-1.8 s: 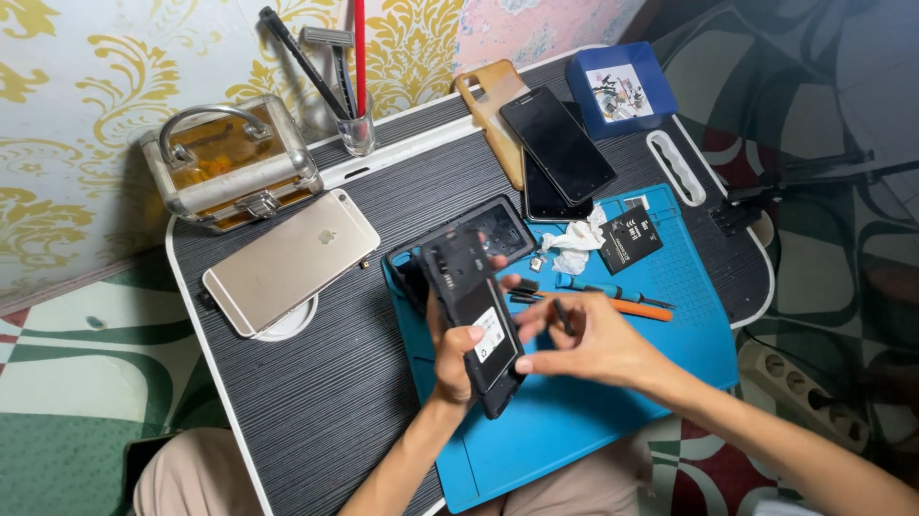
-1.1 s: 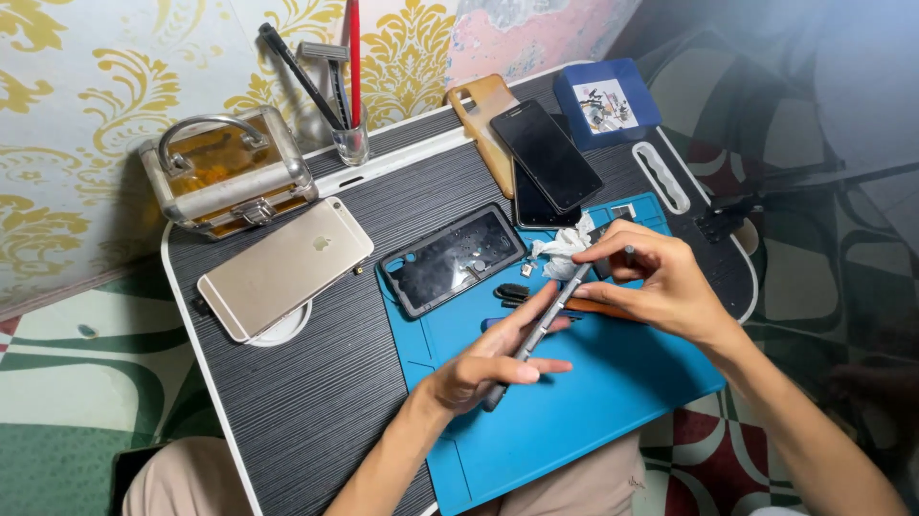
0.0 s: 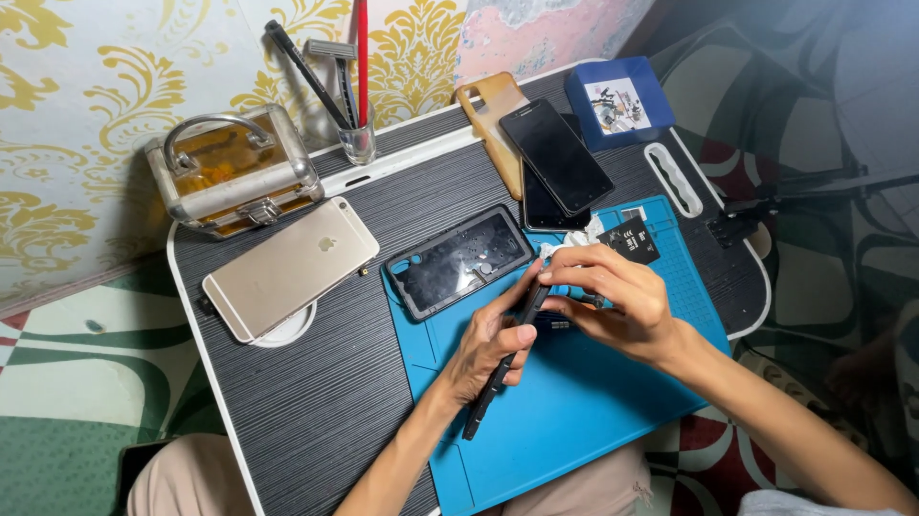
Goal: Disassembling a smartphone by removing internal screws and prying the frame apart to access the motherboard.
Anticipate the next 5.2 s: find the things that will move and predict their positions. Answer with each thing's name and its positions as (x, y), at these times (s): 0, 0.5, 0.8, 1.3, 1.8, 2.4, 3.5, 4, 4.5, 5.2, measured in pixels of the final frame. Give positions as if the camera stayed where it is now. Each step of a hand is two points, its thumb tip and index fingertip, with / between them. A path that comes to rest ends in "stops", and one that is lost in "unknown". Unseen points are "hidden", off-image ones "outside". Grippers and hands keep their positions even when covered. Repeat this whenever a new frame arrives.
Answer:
thin black pry tool: hidden (596, 304) (595, 305) hidden hidden hidden hidden (576, 273) (580, 274) (587, 280)
left hand: (537, 332)/(544, 269) (526, 314)/(539, 268) (526, 311)/(539, 268) (522, 306)/(535, 266) (512, 300)/(534, 270) (518, 301)/(543, 306) (506, 302)/(528, 269) (503, 304)/(506, 248) stops
right hand: (537, 295)/(537, 279) (537, 291)/(537, 275) (536, 291)/(536, 272) (529, 290)/(530, 274) (514, 295)/(525, 281) (529, 295)/(541, 284) (523, 303)/(533, 240) (522, 312)/(532, 272) (523, 308)/(536, 274) (518, 304)/(536, 270)

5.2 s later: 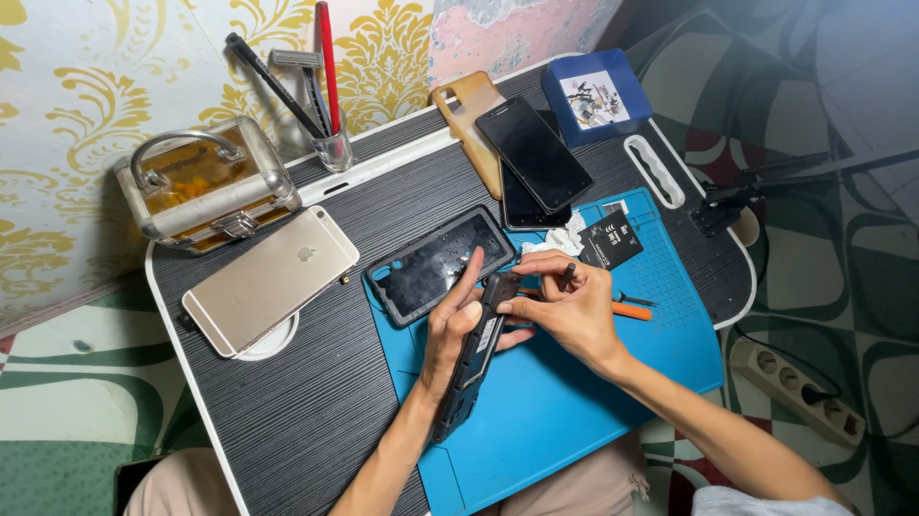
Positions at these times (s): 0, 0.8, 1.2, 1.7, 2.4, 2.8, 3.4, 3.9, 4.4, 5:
black smartphone with back cover removed: (475, 357) (474, 357) (469, 360) (471, 356) (475, 343) (481, 330) (483, 332) (505, 326) (509, 325) (500, 330)
thin black pry tool: (567, 275) (568, 280) (562, 284) (562, 282) (563, 274) (565, 264) (578, 262) hidden hidden (576, 250)
left hand: (478, 304)/(479, 250) (480, 303)/(489, 249) (493, 340)/(508, 271) (486, 335)/(512, 273) (486, 297)/(489, 265) (488, 284)/(478, 256) (500, 291)/(500, 265) (521, 303)/(518, 275) (513, 288)/(510, 264) (509, 270)/(514, 274)
right hand: (500, 303)/(517, 268) (504, 307)/(519, 273) (495, 307)/(513, 275) (493, 304)/(513, 273) (502, 307)/(518, 276) (506, 296)/(524, 268) (510, 293)/(526, 262) (538, 296)/(562, 266) (534, 284)/(556, 258) (534, 264)/(527, 242)

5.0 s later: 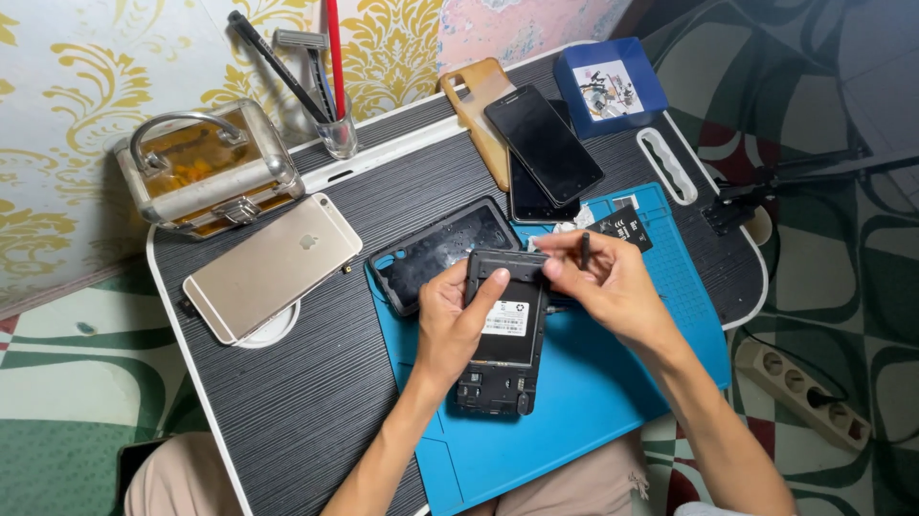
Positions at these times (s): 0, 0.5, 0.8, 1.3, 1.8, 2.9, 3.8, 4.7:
black smartphone with back cover removed: (504, 331) (490, 339) (490, 339) (490, 348) (498, 356) stops
thin black pry tool: (584, 251) (548, 247) hidden hidden hidden hidden hidden hidden
blue-handled screwdriver: hidden (554, 310) (554, 310) (592, 291) (631, 271) (573, 322) (571, 295) (558, 305)
left hand: (515, 271)/(520, 275) (505, 281)/(508, 284) (503, 281)/(508, 284) (503, 284)/(505, 292) (515, 294)/(518, 297) (519, 289)/(520, 293) (509, 291)/(515, 296) (517, 294)/(522, 299)
right hand: (540, 264)/(534, 241) (547, 257)/(541, 241) (550, 316)/(546, 294) (550, 320)/(542, 322) (604, 288)/(608, 267) (541, 311)/(539, 305) (564, 297)/(581, 297) (549, 325)/(578, 307)

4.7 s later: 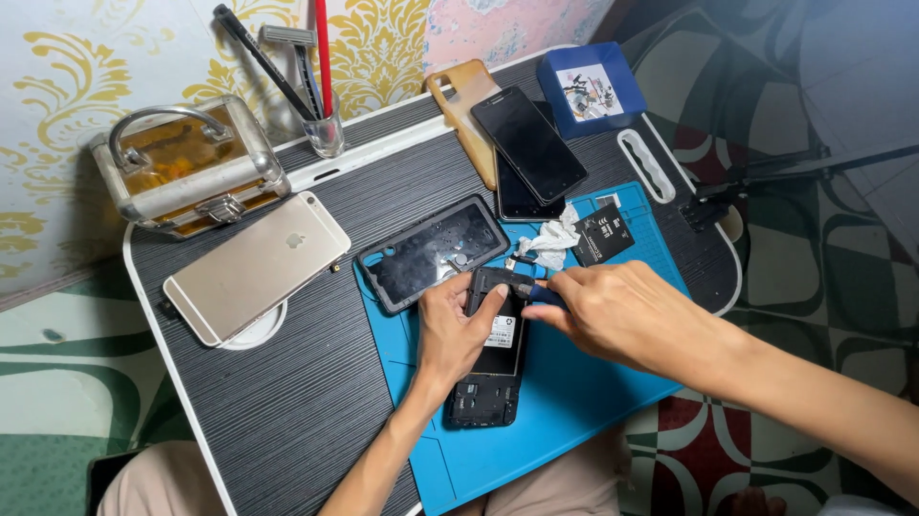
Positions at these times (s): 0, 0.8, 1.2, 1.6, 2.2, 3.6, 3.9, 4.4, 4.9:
blue-handled screwdriver: (546, 295) (541, 285) (543, 285) (540, 285) (558, 298) (572, 285) (567, 295) (578, 282) (573, 288)
right hand: (538, 315)/(564, 298) (556, 293)/(566, 289) (563, 287)/(560, 278) (561, 289)/(552, 286) (555, 311)/(551, 292) (561, 286)/(569, 273) (548, 298)/(566, 270) (582, 285)/(599, 260) (578, 291)/(592, 271)

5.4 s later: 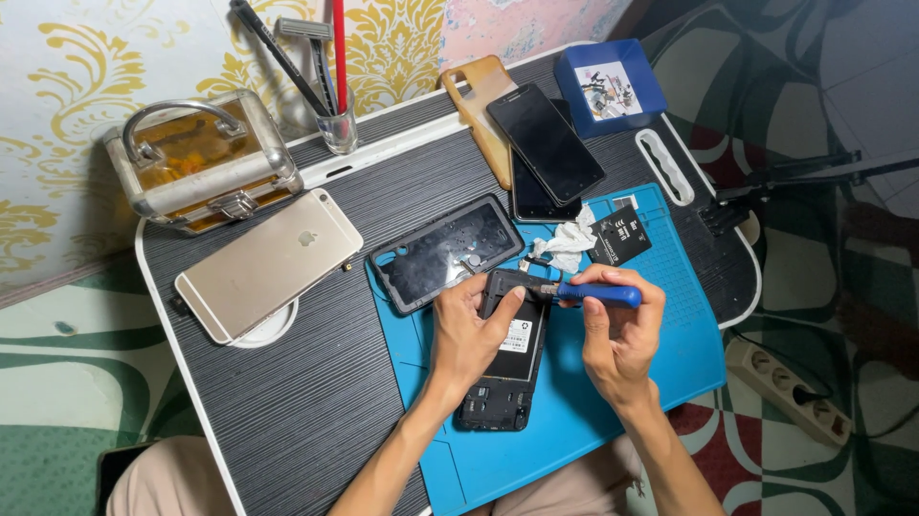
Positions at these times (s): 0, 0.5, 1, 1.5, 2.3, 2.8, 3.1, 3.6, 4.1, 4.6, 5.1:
blue-handled screwdriver: (589, 292) (586, 292) (579, 292) (578, 289) (588, 288) (611, 283) (600, 284) (596, 286) (584, 289) (577, 294) (566, 292)
right hand: (592, 296)/(605, 276) (587, 296)/(602, 273) (575, 299)/(595, 265) (565, 301)/(588, 257) (580, 284)/(611, 243) (627, 279)/(634, 271) (558, 283)/(619, 270) (555, 285)/(614, 272) (573, 291)/(598, 279) (576, 295)/(572, 291) (578, 303)/(577, 289)

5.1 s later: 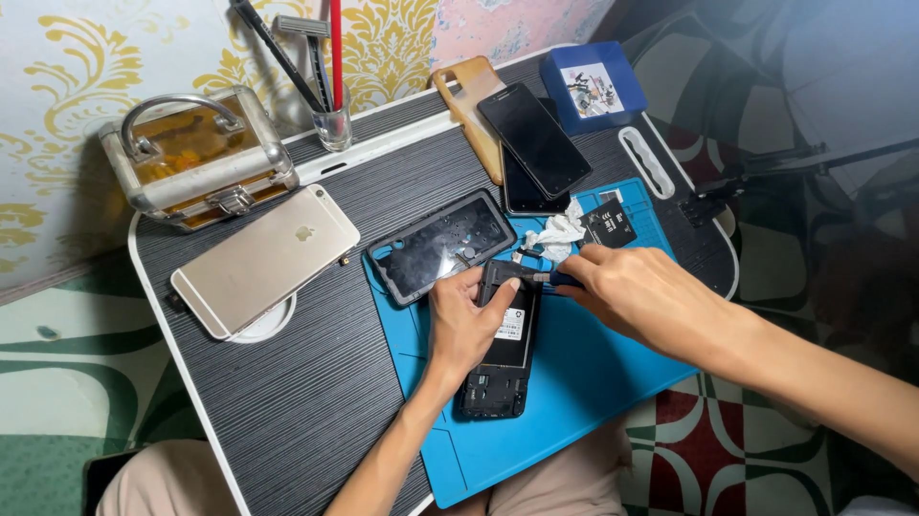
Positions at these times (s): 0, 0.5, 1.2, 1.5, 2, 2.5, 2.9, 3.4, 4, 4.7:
blue-handled screwdriver: (560, 280) (547, 276) (569, 264) (548, 235) (546, 243) (544, 252) (542, 259) (534, 292) (562, 279) (583, 293)
left hand: (516, 281)/(520, 285) (514, 281)/(517, 285) (513, 281)/(517, 285) (523, 288)/(522, 291) (516, 290)/(515, 297) (517, 291)/(515, 297) (510, 273)/(508, 281) (491, 254)/(532, 250) (482, 270)/(526, 271) (480, 270)/(539, 254)
right hand: (572, 289)/(571, 277) (573, 277)/(574, 275) (573, 272)/(571, 260) (537, 236)/(528, 226) (478, 225)/(476, 223) (468, 227)/(465, 226) (511, 297)/(508, 245) (527, 286)/(522, 266) (531, 291)/(529, 265) (536, 295)/(539, 271)

